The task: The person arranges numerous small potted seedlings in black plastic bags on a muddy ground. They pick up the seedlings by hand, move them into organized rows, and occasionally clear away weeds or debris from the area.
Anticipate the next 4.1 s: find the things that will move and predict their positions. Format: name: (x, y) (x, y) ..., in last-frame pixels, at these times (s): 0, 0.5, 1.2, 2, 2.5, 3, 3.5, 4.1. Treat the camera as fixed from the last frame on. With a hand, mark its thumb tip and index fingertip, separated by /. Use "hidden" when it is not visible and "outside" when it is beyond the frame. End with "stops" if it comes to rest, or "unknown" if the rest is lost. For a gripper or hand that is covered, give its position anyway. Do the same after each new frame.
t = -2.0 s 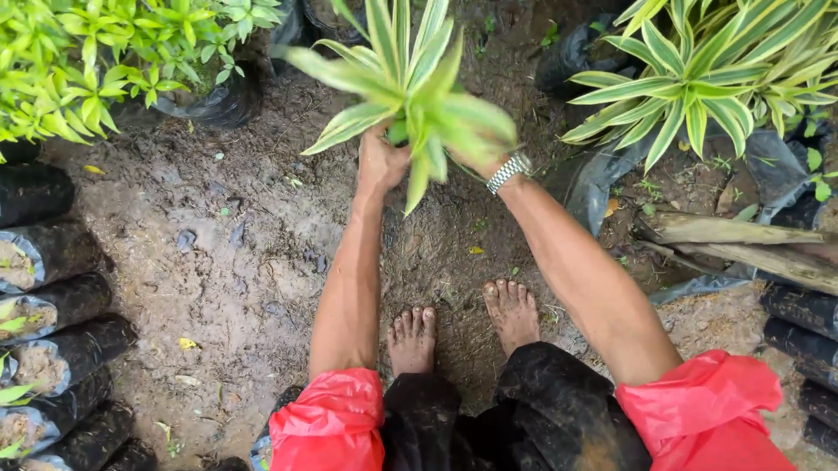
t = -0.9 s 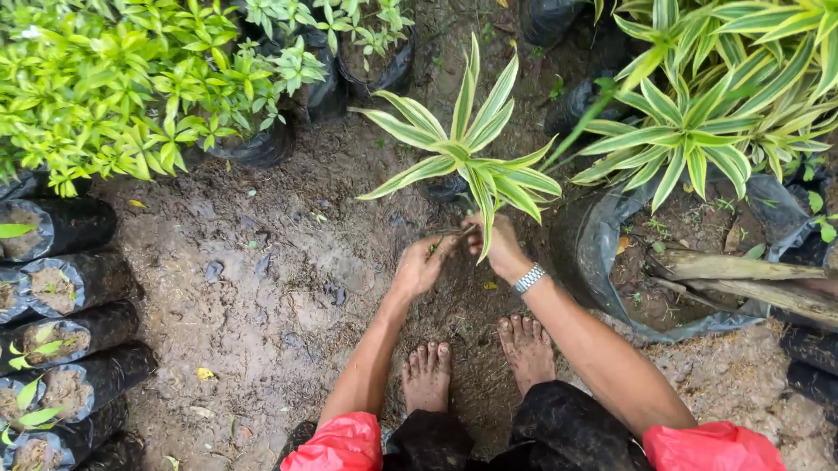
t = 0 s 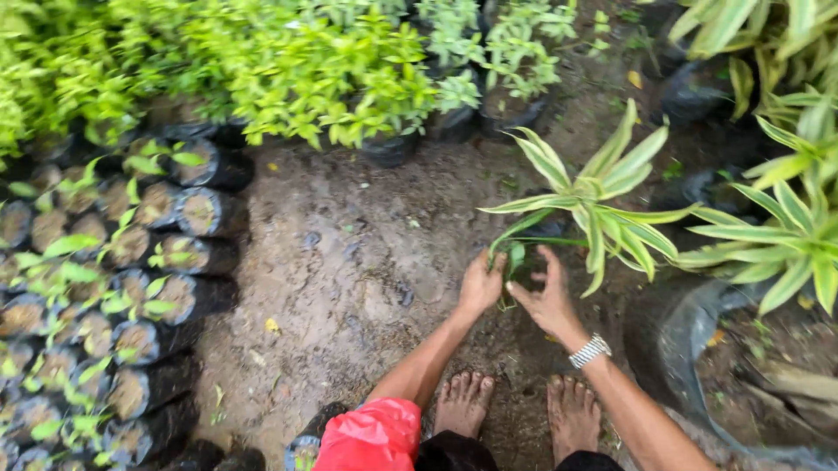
variegated striped plant in small black bag: (557, 216) (557, 216) (557, 216) (596, 187) (741, 129) hidden hidden hidden
bunch of green weeds: (513, 251) (534, 297) hidden hidden hidden hidden hidden hidden
large black bag with thick-stemmed plant: (746, 373) (746, 373) (746, 373) (746, 373) (746, 373) (746, 373) (757, 367) (639, 364)
left hand: (503, 251)/(504, 258) (526, 288)/(528, 266) (526, 262)/(508, 229) (508, 273)/(506, 240) (512, 265)/(507, 235) (634, 387)/(657, 374) (690, 414)/(671, 394) (569, 416)/(547, 405)
right hand: (508, 292)/(533, 255) (545, 319)/(533, 298) (583, 432)/(590, 412) (546, 203)/(577, 175) (683, 137)/(728, 125) (746, 358)/(757, 369) outside (746, 397)/(750, 414)

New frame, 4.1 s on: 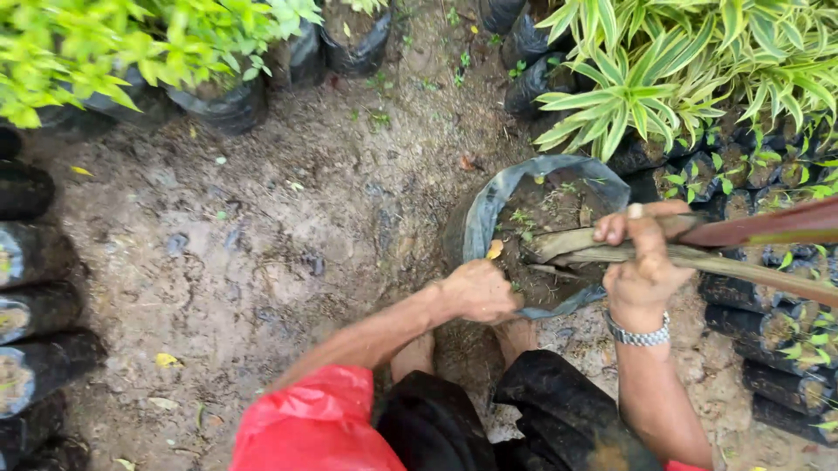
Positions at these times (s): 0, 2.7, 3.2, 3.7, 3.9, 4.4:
large black bag with thick-stemmed plant: (547, 238) (474, 27) (464, 10) (464, 3) (485, 20) (485, 20)
left hand: (511, 304)/(491, 303) (493, 92)/(468, 59) (463, 67)/(416, 44) (451, 48)/(442, 23) (452, 159)/(449, 147) (498, 201)/(497, 189)

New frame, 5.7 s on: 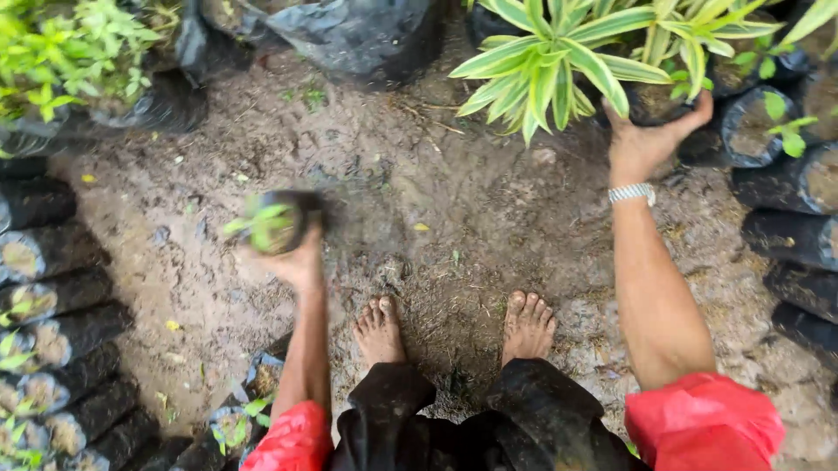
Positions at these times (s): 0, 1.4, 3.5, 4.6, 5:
seedling in small black bag: (278, 222) (191, 227) stops
seedling in small black bag: (655, 98) (214, 293) hidden (206, 293) (206, 293)
seedling in small black bag: (757, 127) hidden (282, 270) stops
seedling in small black bag: hidden hidden (815, 103) (372, 260) (241, 340)
left hand: (235, 243)/(274, 192) (180, 261)/(189, 227) (310, 247)/(253, 286) (401, 283)/(347, 241) (298, 301)/(255, 329)
right hand: (679, 97)/(704, 91) (651, 146)/(705, 171) (658, 102)/(748, 111) (371, 297)/(380, 234) (424, 242)/(439, 210)

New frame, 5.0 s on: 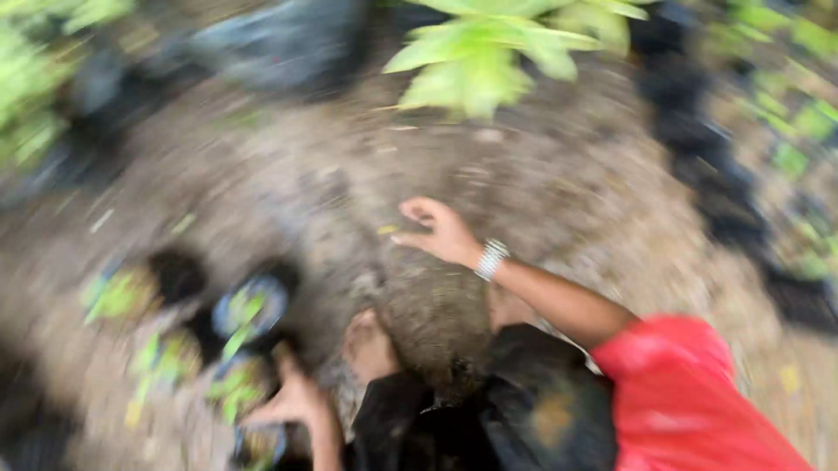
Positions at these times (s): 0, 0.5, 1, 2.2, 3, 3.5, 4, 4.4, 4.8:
seedling in small black bag: (708, 101) (708, 101) (708, 101) (658, 137) (419, 210) (405, 215) (403, 202) (334, 318) outside
seedling in small black bag: hidden (689, 47) (689, 47) (689, 47) (689, 47) (685, 48) (630, 107) (419, 221) (277, 399)
left hand: (281, 336)/(241, 380) (377, 275)/(370, 272) (510, 204)/(503, 174) (482, 215)/(480, 208) (441, 232)/(376, 194) (430, 228)/(356, 204) (424, 211)/(386, 189) (374, 314)/(301, 302) outside
right hand: (397, 239)/(404, 205) (665, 173)/(699, 202) (652, 127)/(736, 109) (622, 158)/(665, 110) (551, 139)/(592, 100) (647, 49)/(713, 58) (590, 118)/(663, 102) (412, 252)/(429, 201) (301, 423)/(257, 385)

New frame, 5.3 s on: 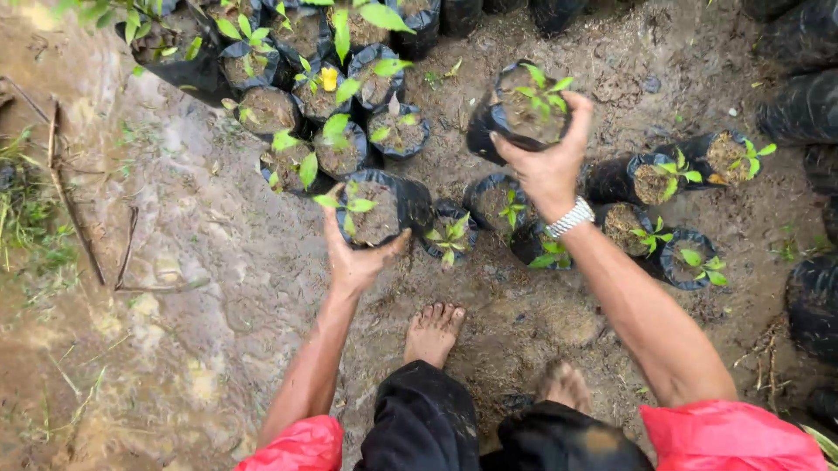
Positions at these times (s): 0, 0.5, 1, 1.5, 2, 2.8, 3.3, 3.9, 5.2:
seedling in small black bag: (373, 212) (400, 194) (473, 106) (456, 111) stops
seedling in small black bag: (529, 107) (424, 62) (434, 58) stops
seedling in small black bag: (498, 203) (498, 203) (498, 203) (498, 203) (508, 197) (521, 42) (484, 24) stops
seedling in small black bag: (448, 233) (448, 233) (448, 233) (448, 233) (448, 233) (454, 220) (501, 177) (536, 1) (539, 9)
seedling in small black bag: (543, 245) (543, 245) (543, 245) (543, 245) (543, 245) (543, 245) (543, 245) (543, 245) (524, 84)
left hand: (408, 236)/(349, 189) (422, 222)/(371, 168) (486, 136)/(441, 83) (458, 113)/(444, 145) (423, 210)/(430, 188) (475, 238)/(438, 198) (520, 199)/(481, 150) (561, 78)/(535, 48) (516, 118)/(511, 49)
right hand: (500, 139)/(560, 100) (408, 76)/(449, 53) (493, 59)/(462, 88) (478, 85)/(467, 103) (546, 213)/(503, 162) (493, 77)/(542, 20) (530, 78)/(509, 99) outside (573, 42)/(535, 61)

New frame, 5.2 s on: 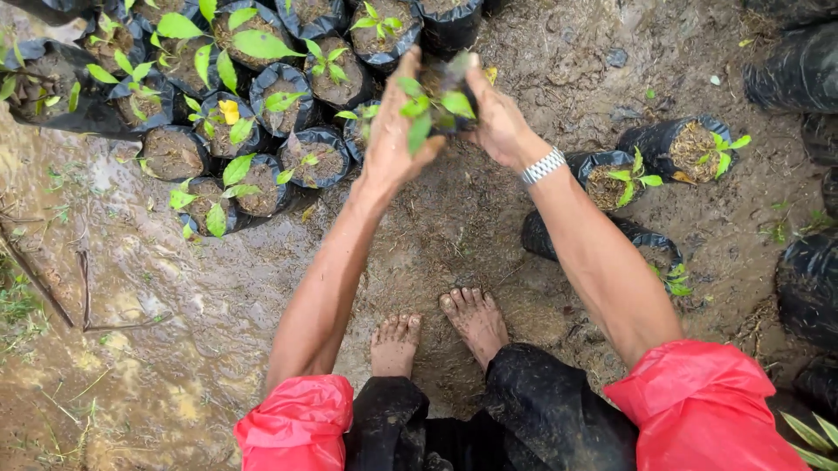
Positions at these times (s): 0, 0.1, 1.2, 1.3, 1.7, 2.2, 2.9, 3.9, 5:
seedling in small black bag: (694, 150) (694, 150) (694, 150) (694, 150) (694, 150) (694, 150) (694, 150) (682, 133) outside
seedling in small black bag: (606, 182) (606, 182) (606, 182) (606, 182) (606, 182) (606, 182) (593, 61) (499, 21) (499, 21)
seedling in small black bag: (541, 235) (541, 235) (544, 235) (539, 222) (516, 87) (478, 65) stops
seedling in small black bag: (439, 97) (421, 88) stops
left hand: (436, 135)/(412, 61) (425, 121)/(390, 66) (396, 173)/(398, 162) (394, 181)/(402, 171) (424, 204)/(429, 194) (453, 207)/(452, 190) (487, 205)/(495, 155) (498, 208)/(502, 155) (494, 209)/(501, 159)
right hand: (469, 61)/(448, 68) (450, 67)/(451, 62) (525, 251)/(506, 204) (507, 222)/(496, 185) (528, 54)/(492, 76) (527, 191)/(547, 204) (552, 69)/(651, 38) (640, 118)/(714, 149) (596, 274)/(596, 278)

